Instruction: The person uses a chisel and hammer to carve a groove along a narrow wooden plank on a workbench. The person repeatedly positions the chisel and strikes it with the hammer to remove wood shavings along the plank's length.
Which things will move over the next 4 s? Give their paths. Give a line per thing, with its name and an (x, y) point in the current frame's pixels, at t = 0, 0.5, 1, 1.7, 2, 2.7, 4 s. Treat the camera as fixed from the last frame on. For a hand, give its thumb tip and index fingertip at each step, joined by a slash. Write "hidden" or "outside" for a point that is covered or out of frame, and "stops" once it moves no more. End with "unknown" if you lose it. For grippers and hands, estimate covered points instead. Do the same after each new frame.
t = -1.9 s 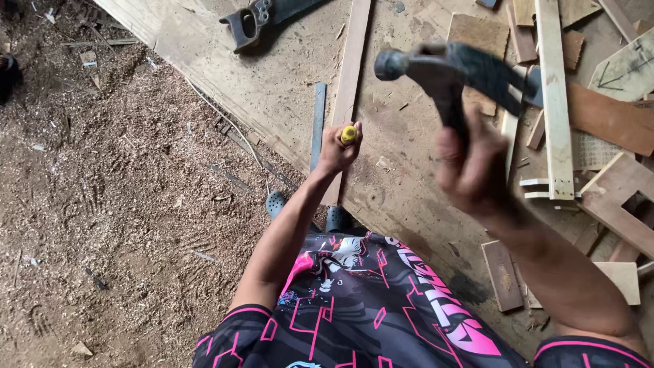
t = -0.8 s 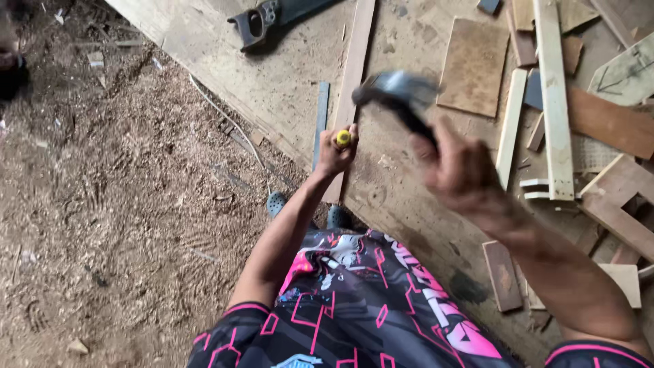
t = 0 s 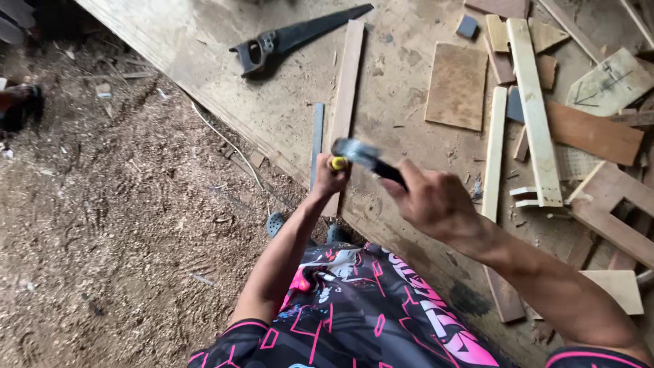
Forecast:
claw hammer with black handle: (388, 172) (400, 180) (412, 200) (409, 195) (439, 188) (424, 208) (409, 216)
yellow-handled chisel: (337, 164) (341, 165) (344, 175) (336, 187) (322, 203) (302, 201) (296, 198)
left hand: (351, 154)/(351, 157) (355, 159)/(356, 164) (356, 167)/(359, 165) (351, 166)/(348, 175) (317, 205)/(322, 197) (291, 189)/(300, 195) (282, 195)/(283, 193)
right hand: (388, 177)/(401, 172) (402, 191)/(409, 178) (395, 200)/(401, 188) (403, 211)/(411, 193) (436, 197)/(438, 205) (421, 213)/(427, 224) (407, 221)/(413, 232)

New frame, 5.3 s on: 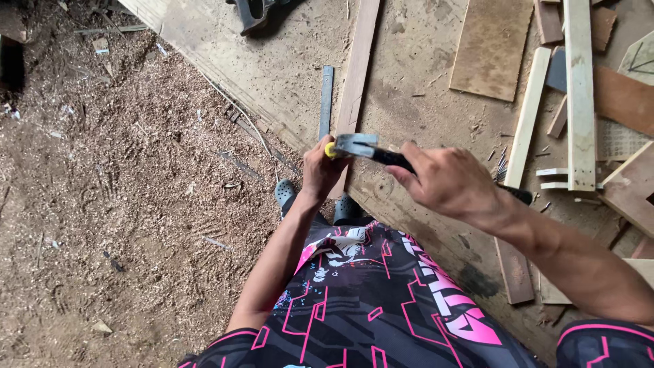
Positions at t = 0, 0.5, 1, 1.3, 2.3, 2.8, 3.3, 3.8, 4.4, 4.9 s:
claw hammer with black handle: (396, 159) (395, 136) (425, 102) (402, 136) (441, 124) (397, 160) (408, 177) (412, 149) (424, 162) (421, 167)
yellow-handled chisel: (331, 151) (337, 139) (343, 134) (342, 135) (350, 144) (354, 149) (340, 153) (330, 133) (303, 149) (305, 161)
left hand: (354, 152)/(337, 151) (350, 139)/(343, 126) (358, 142)/(346, 133) (356, 145)/(346, 128) (363, 153)/(351, 141) (366, 156)/(359, 139) (357, 155)/(343, 148) (342, 133)/(340, 135) (302, 138)/(311, 143) (307, 151)/(312, 154)
right hand: (391, 168)/(405, 163) (394, 148)/(413, 145) (421, 128)/(436, 126) (401, 152)/(416, 140) (422, 146)/(439, 130) (396, 167)/(405, 148) (403, 184)/(414, 174) (408, 158)/(418, 161) (418, 169)/(430, 179) (419, 177)/(424, 187)

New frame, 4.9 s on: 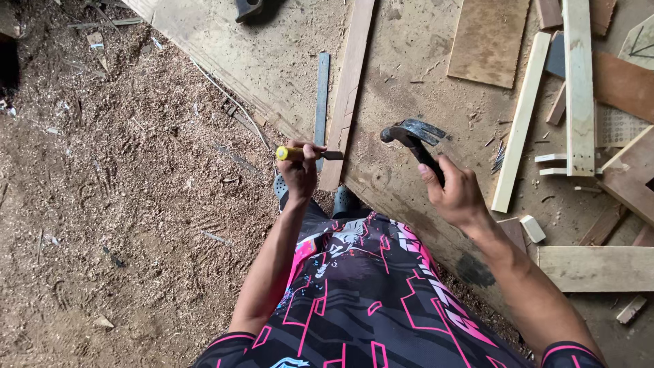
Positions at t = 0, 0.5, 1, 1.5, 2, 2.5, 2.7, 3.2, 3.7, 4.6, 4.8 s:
claw hammer with black handle: (426, 159) (422, 147) (427, 148) (419, 154) (422, 161) (440, 150) (428, 161) (407, 165) (410, 154) (447, 165) (487, 194)
yellow-handled chisel: (307, 154) (335, 151) (340, 123) (359, 139) (359, 144) (355, 147) (357, 143) (353, 144) (349, 145) (297, 160) (328, 169)
left hand: (309, 144)/(314, 146) (349, 144)/(345, 148) (355, 128)/(350, 131) (373, 148)/(365, 131) (372, 150)/(365, 129) (371, 155)/(359, 141) (371, 154)/(359, 140) (371, 154)/(359, 135) (365, 152)/(355, 135) (266, 156)/(284, 155) (331, 167)/(332, 161)
right hand: (424, 170)/(429, 180) (416, 159)/(424, 162) (415, 155)/(423, 144) (409, 160)/(426, 159) (426, 172)/(429, 157) (442, 170)/(447, 158) (414, 169)/(421, 171) (413, 166)/(422, 164) (409, 166)/(412, 161) (439, 170)/(448, 166) (388, 180)/(376, 196)

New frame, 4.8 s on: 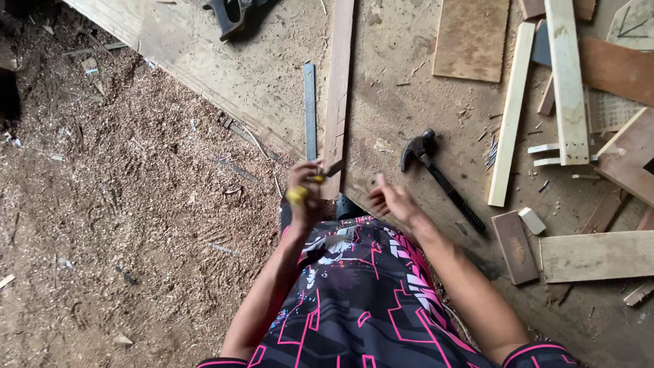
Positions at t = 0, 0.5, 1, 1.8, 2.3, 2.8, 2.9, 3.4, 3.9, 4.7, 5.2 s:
yellow-handled chisel: (316, 180) (389, 186) (378, 192) (380, 187) (381, 187) (404, 180) (408, 173) (413, 150) (389, 149) (399, 141) (403, 143)
left hand: (318, 178)/(319, 172) (355, 196)/(336, 150) (367, 189)/(354, 138) (371, 192)/(356, 138) (372, 191)/(357, 135) (340, 156)/(337, 139) (326, 152)/(324, 142) (354, 169)/(341, 141) (408, 156)/(425, 128) (408, 153)/(417, 131) (425, 157)/(407, 154)
right hand: (378, 184)/(369, 201) (385, 189)/(384, 189) (381, 213)/(381, 193) (384, 213)/(386, 193) (386, 209)/(384, 184) (406, 199)/(415, 182) (417, 190)/(430, 181) (423, 149)/(435, 132) (393, 165)/(393, 136) (379, 153)/(382, 149) (383, 152)/(379, 139)

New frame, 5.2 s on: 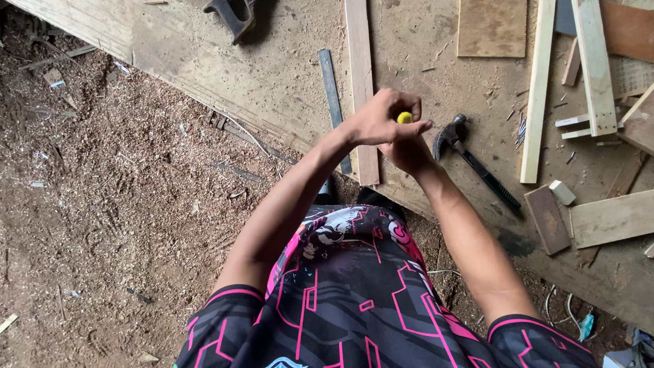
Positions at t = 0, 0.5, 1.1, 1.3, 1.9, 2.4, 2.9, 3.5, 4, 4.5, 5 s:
claw hammer with black handle: (474, 165) (461, 153) (490, 122) (450, 131) (494, 102) (471, 129) (466, 145) (464, 141) (458, 142) (451, 114) (445, 119)
yellow-handled chisel: (404, 119) (389, 116) (385, 115) (378, 109) (385, 112) (359, 72) (365, 78) (380, 92) (384, 99) (381, 97) (386, 99)
left hand: (427, 127)/(409, 128) (412, 108)/(396, 128) (408, 106)/(393, 126) (400, 113)/(397, 118) (408, 109)/(391, 119) (382, 59)/(374, 83) (389, 67)/(376, 92) (402, 82)/(385, 105) (405, 90)/(394, 112) (402, 92)/(393, 107) (407, 102)/(396, 112)
right hand: (382, 132)/(378, 119) (445, 160)/(471, 138) (478, 136)/(475, 133) (441, 141)/(445, 126) (481, 128)/(479, 117) (459, 138)/(465, 150) (454, 150)/(461, 163) (455, 147)/(461, 160) (450, 146)/(453, 158) (442, 121)/(447, 125) (442, 119)/(443, 105)

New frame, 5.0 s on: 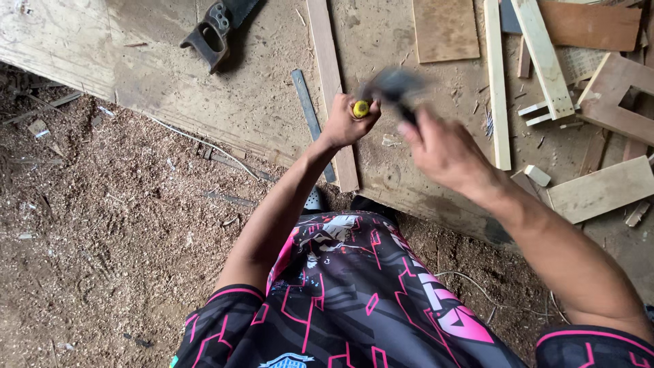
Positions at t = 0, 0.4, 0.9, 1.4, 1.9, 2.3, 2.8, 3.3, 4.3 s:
claw hammer with black handle: (406, 110) (449, 90) (402, 119) (407, 126) (453, 138) (441, 148) (392, 173) (397, 141) (423, 121)
yellow-handled chisel: (361, 108) (360, 112) (356, 110) (355, 111) (311, 95) (319, 90) (318, 124) (309, 123) (328, 126)
left hand: (380, 109)/(371, 119) (376, 105)/(365, 119) (380, 109)/(370, 118) (376, 110)/(373, 112) (300, 71)/(304, 81) (332, 74)/(328, 78) (299, 96)/(309, 107) (281, 97)/(294, 110) (329, 104)/(331, 118)
right hand: (410, 117)/(411, 105) (430, 101)/(430, 106) (404, 120)/(419, 102) (406, 140)/(409, 129) (441, 147)/(444, 159) (431, 155)/(437, 164) (380, 177)/(391, 182) (391, 140)/(398, 145) (356, 148)/(352, 130)

